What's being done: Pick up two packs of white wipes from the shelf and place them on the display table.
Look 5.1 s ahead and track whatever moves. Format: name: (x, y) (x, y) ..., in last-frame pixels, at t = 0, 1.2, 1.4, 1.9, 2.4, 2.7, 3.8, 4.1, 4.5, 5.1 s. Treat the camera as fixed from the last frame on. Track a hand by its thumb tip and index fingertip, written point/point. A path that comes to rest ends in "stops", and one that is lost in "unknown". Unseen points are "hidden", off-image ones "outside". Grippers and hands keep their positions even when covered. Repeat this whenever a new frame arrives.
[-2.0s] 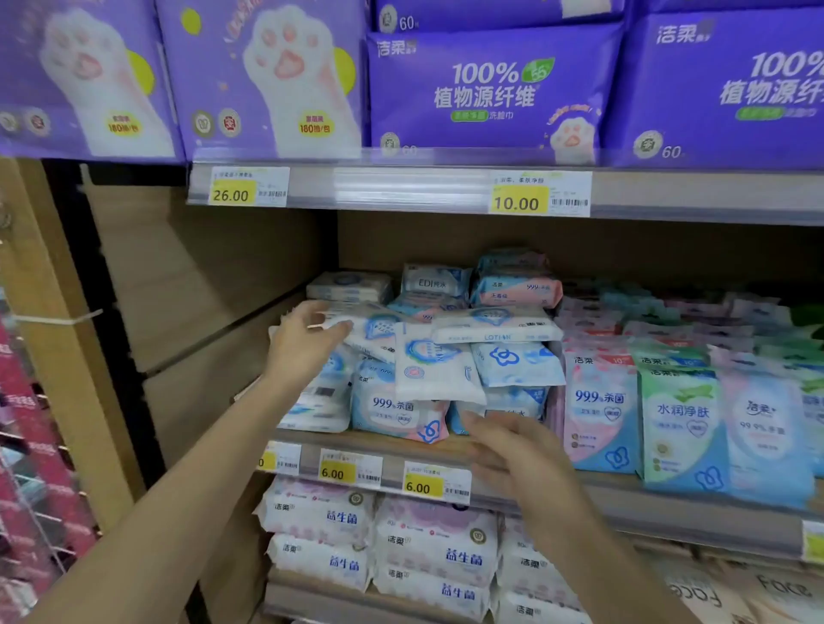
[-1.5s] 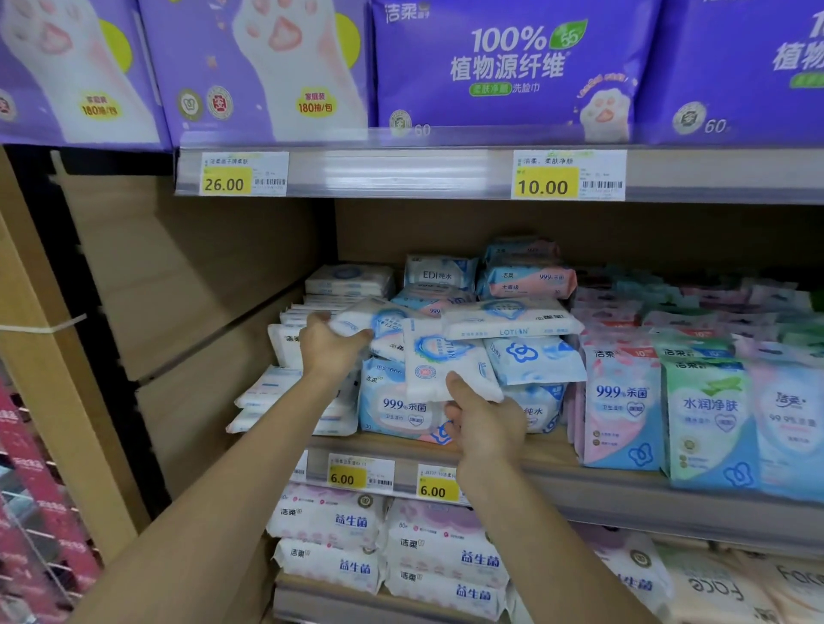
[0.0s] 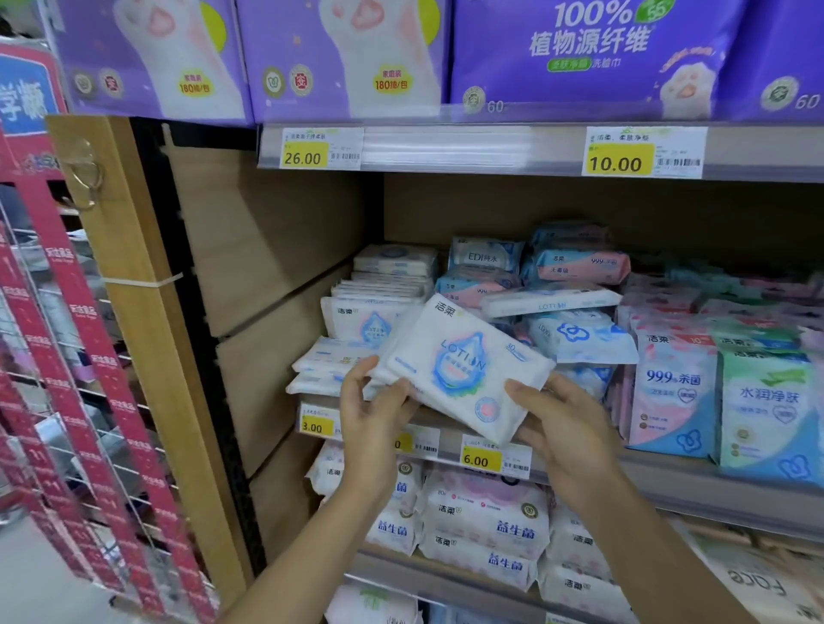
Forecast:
white Lotion wipes pack: (463, 365) (441, 337) (433, 328) (440, 322) (445, 320) (446, 322) hidden hidden hidden hidden
white Lotion wipes pack: (390, 364) (422, 374) (417, 364) (432, 359) (434, 358) (434, 358) hidden hidden hidden hidden
white Lotion wipes pack: (551, 300) (551, 300) (551, 300) (551, 300) (547, 303) (553, 297) (464, 352) (456, 341) (461, 359) (365, 385)
left hand: (409, 385)/(384, 360) (419, 374)/(397, 325) (416, 364)/(386, 314) (421, 352)/(399, 314) (424, 351)/(404, 307) (425, 352)/(405, 309) (430, 365)/(398, 328) (421, 357)/(400, 329) (424, 369)/(402, 323) (302, 416)/(274, 364)
right hand: (506, 386)/(509, 372) (488, 352)/(496, 361) (455, 377)/(504, 350) (516, 343)/(539, 327) (569, 273)/(603, 300) (567, 284)/(596, 293) (433, 300)/(424, 292) (480, 309)/(515, 296) (463, 383)/(483, 363) (372, 422)/(390, 372)

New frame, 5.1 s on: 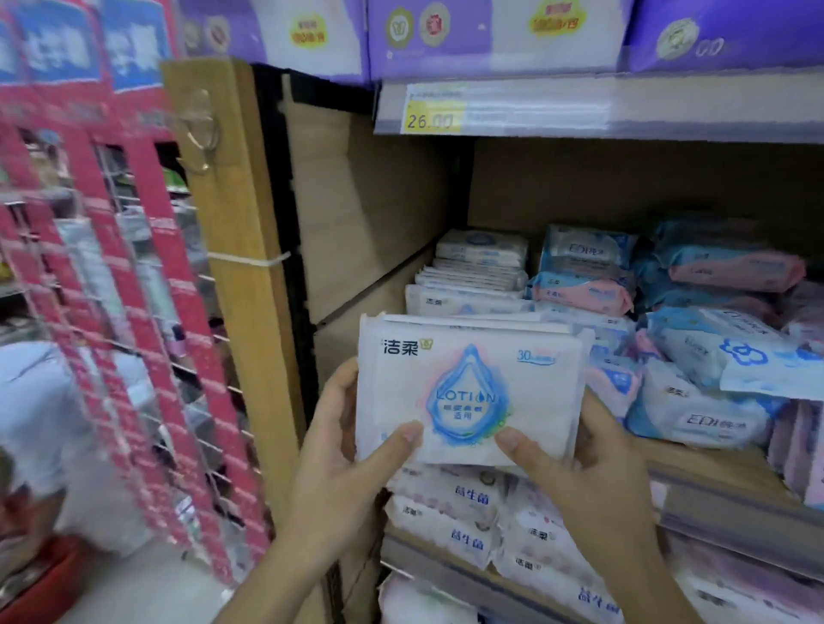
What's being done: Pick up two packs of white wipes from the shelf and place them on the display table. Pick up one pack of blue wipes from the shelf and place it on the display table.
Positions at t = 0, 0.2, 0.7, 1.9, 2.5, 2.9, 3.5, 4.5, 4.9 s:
white Lotion wipes pack: (469, 392) (342, 503) hidden hidden hidden hidden hidden hidden hidden
left hand: (415, 430)/(381, 365) (271, 582)/(211, 494) unknown
right hand: (500, 447)/(516, 385) (388, 548)/(399, 473) unknown

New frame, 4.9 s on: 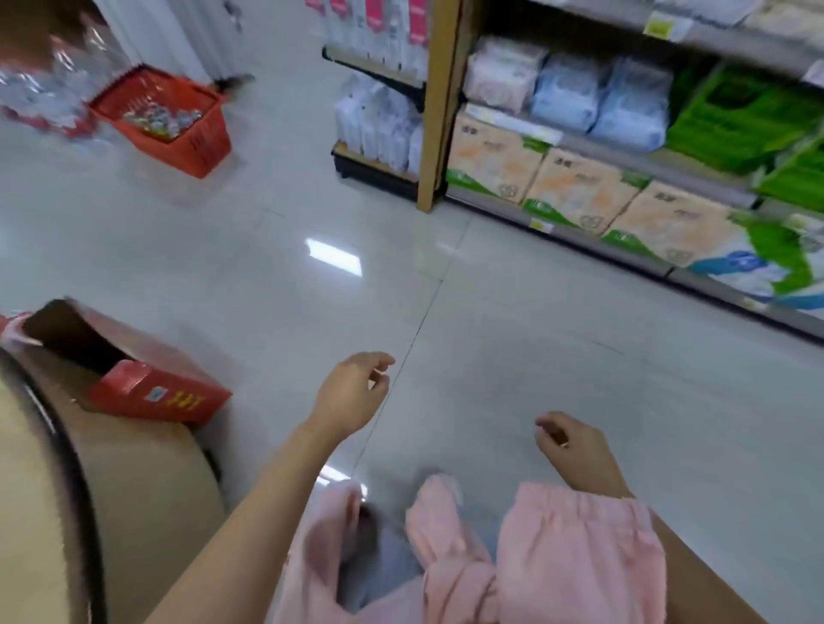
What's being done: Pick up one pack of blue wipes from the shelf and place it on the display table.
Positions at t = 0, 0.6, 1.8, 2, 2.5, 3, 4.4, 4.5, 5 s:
left hand: (381, 375)/(390, 361) (444, 194)/(448, 189) outside outside outside outside outside outside outside
right hand: (538, 438)/(533, 430) (580, 248)/(579, 243) outside outside outside outside outside outside outside

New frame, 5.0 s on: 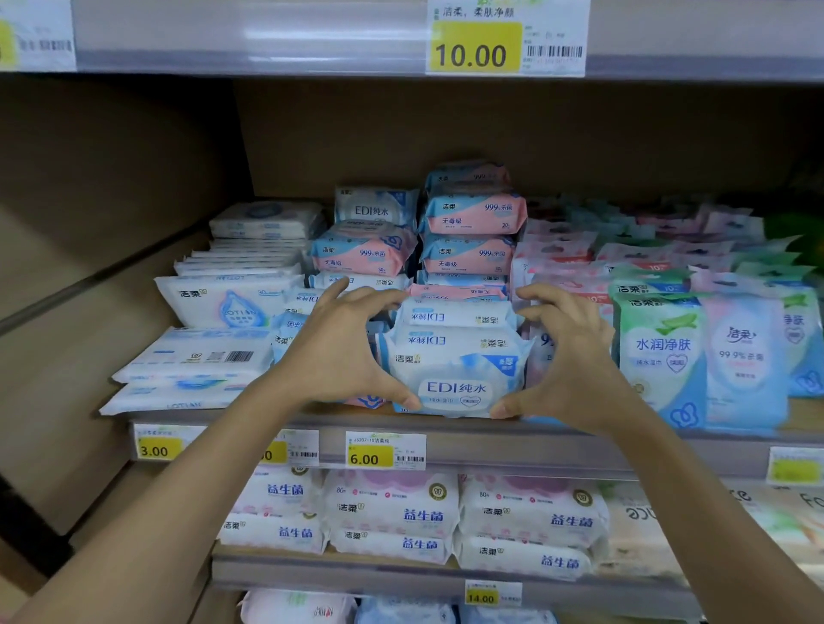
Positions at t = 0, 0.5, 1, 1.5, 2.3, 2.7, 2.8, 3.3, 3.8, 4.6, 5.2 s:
blue EDI wipes pack: (455, 373) (487, 377) (467, 406) outside hidden hidden hidden hidden hidden hidden hidden
blue EDI wipes pack: (455, 315) (481, 310) (461, 331) hidden hidden hidden hidden hidden hidden hidden hidden
left hand: (426, 413)/(415, 291) (460, 423)/(428, 293) (438, 469)/(412, 330) outside unknown
right hand: (490, 426)/(505, 330) (525, 428)/(542, 328) (517, 457)/(531, 341) outside/(367, 522) unknown

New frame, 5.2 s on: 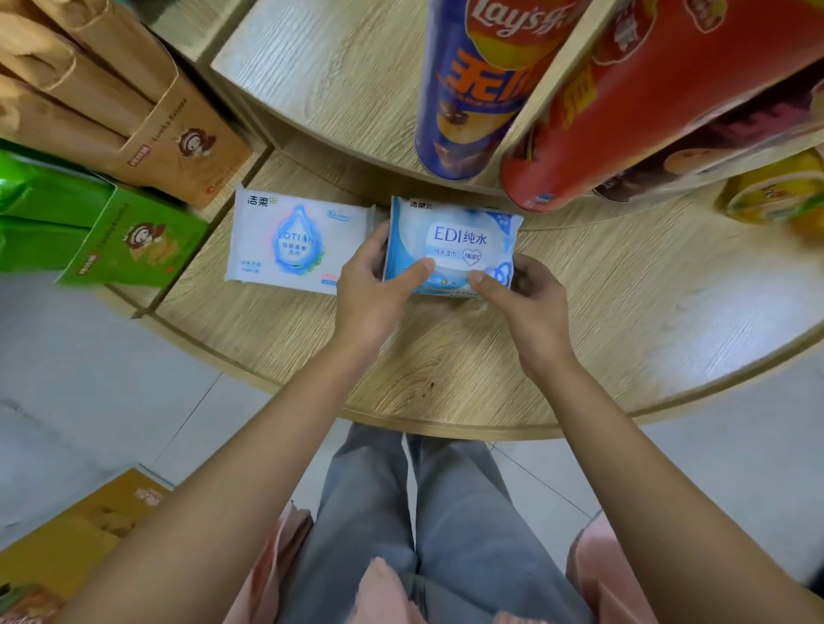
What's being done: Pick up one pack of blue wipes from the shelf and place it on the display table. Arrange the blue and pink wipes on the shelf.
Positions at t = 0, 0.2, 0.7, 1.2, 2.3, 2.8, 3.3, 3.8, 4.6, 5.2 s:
blue EDI wipes pack: (452, 248) (452, 252) (455, 253) (472, 290) hidden hidden hidden hidden hidden hidden
left hand: (429, 263)/(405, 224) (428, 271)/(402, 235) (413, 272)/(391, 249) (527, 458)/(550, 457) outside outside unknown
right hand: (473, 277)/(491, 261) (472, 281)/(494, 263) (494, 295)/(513, 277) (594, 582)/(592, 563) outside outside outside unknown

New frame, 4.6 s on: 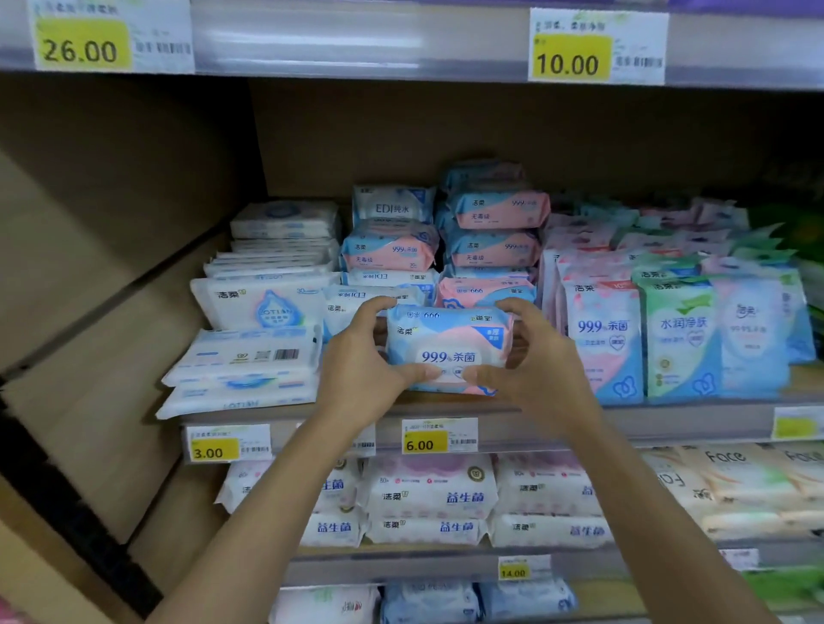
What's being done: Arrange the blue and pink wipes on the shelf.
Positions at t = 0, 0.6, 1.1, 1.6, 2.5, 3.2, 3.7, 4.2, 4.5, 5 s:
blue and pink wipes pack: (448, 350) (484, 349) (495, 332) (497, 314) stops
blue and pink wipes pack: (388, 252) (388, 252) (388, 252) (388, 252) (389, 237) (481, 304) (506, 362) (509, 360) (508, 358) (512, 364)
left hand: (440, 370)/(397, 299) (468, 362)/(434, 318) (479, 341)/(438, 296) (389, 258)/(381, 237) (387, 255)/(368, 232) (467, 352)/(426, 291) (492, 398)/(451, 350) (488, 386)/(448, 331) (490, 386)/(452, 330) (476, 374)/(453, 334)
right hand: (460, 374)/(491, 305) (502, 373)/(534, 322) (506, 356)/(535, 308) (478, 261)/(482, 245) (399, 235)/(424, 224) (500, 349)/(536, 302) (522, 409)/(552, 362) (525, 388)/(557, 349) (522, 387)/(560, 345) (535, 378)/(565, 349)

